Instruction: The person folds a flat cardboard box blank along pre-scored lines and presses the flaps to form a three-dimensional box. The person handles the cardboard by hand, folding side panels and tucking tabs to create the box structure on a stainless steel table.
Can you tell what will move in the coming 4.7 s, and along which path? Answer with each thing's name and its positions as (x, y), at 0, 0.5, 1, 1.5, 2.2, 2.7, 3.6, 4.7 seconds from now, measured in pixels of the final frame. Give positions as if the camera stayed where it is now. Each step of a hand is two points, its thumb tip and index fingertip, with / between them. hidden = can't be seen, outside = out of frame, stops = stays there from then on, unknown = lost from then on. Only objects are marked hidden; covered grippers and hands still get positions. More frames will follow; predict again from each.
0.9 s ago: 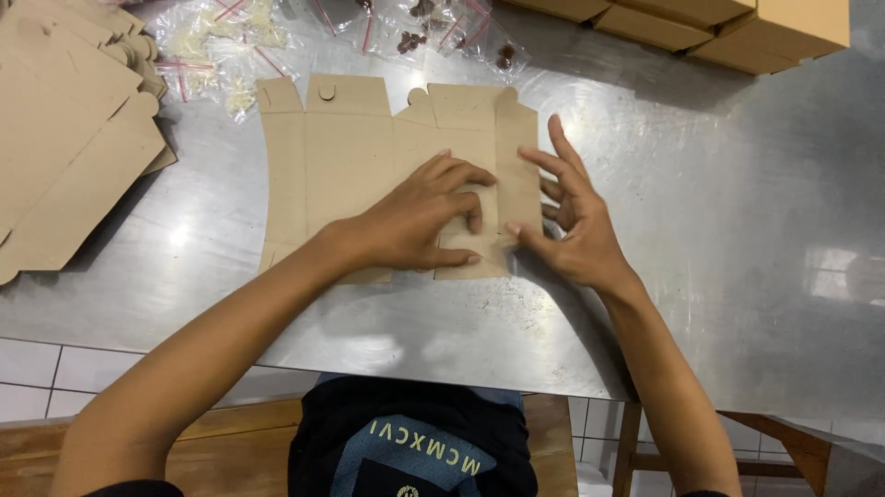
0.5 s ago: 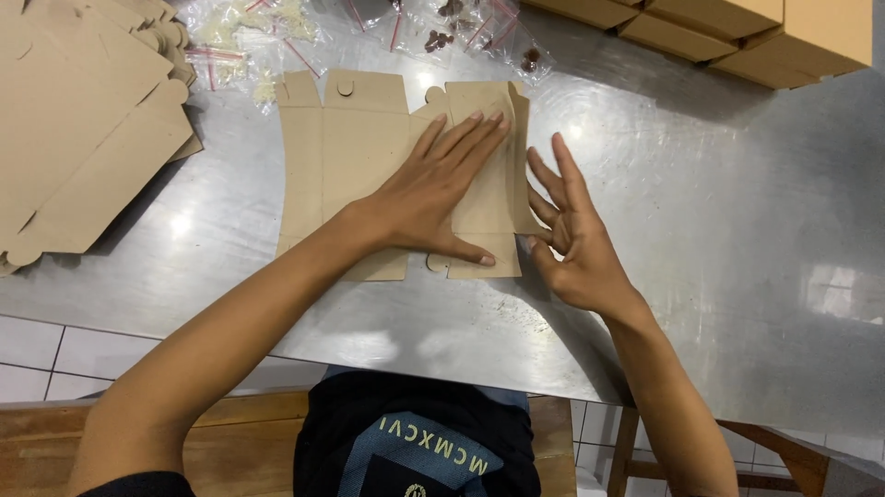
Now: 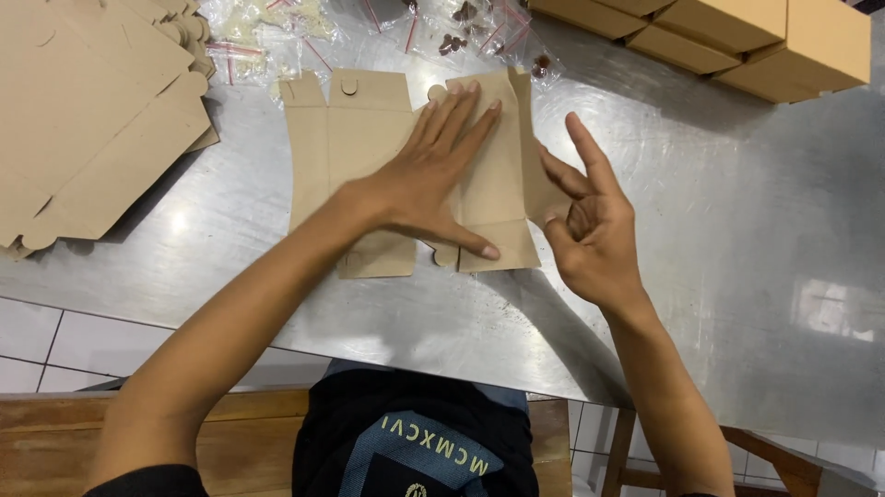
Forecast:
die-cut brown cardboard box blank: (412, 171) (415, 163) (386, 168) (389, 170) (408, 201) (428, 212) stops
left hand: (494, 261)/(498, 104) (435, 194)/(448, 110) (416, 211)/(418, 63) (337, 124)/(361, 53) (450, 273)/(478, 141) (457, 309)/(489, 150) (461, 306)/(490, 149) (463, 301)/(482, 191)
right hand: (548, 211)/(579, 121) (524, 200)/(562, 104) (441, 218)/(431, 147) (394, 246)/(380, 204) (490, 234)/(507, 177) (474, 284)/(521, 145) (481, 212)/(526, 119) (498, 205)/(526, 126)

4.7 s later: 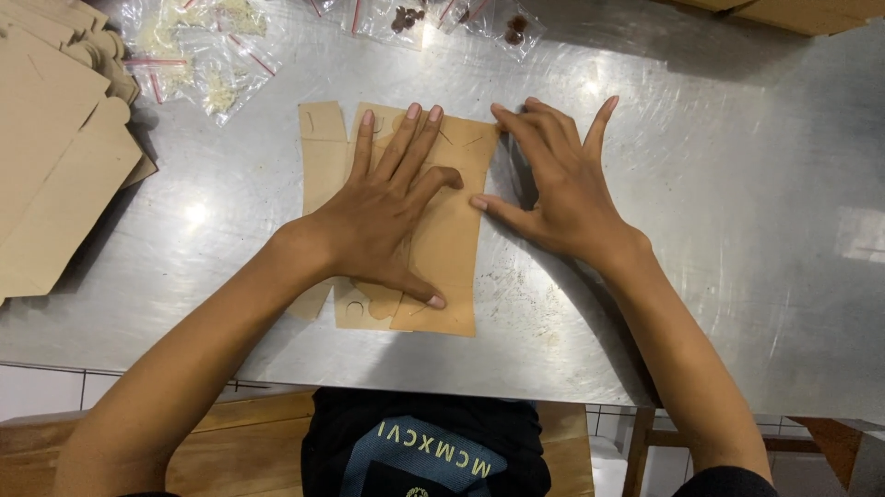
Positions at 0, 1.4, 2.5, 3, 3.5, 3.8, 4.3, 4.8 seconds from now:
left hand: (444, 311)/(457, 186) (451, 278)/(454, 188) (451, 279)/(466, 171) stops
right hand: (473, 202)/(496, 108) (462, 257)/(501, 108) (477, 194)/(505, 98) (461, 245)/(496, 113) (455, 284)/(489, 123) (453, 291)/(486, 125) (463, 224)/(504, 96) (471, 177)/(514, 82)

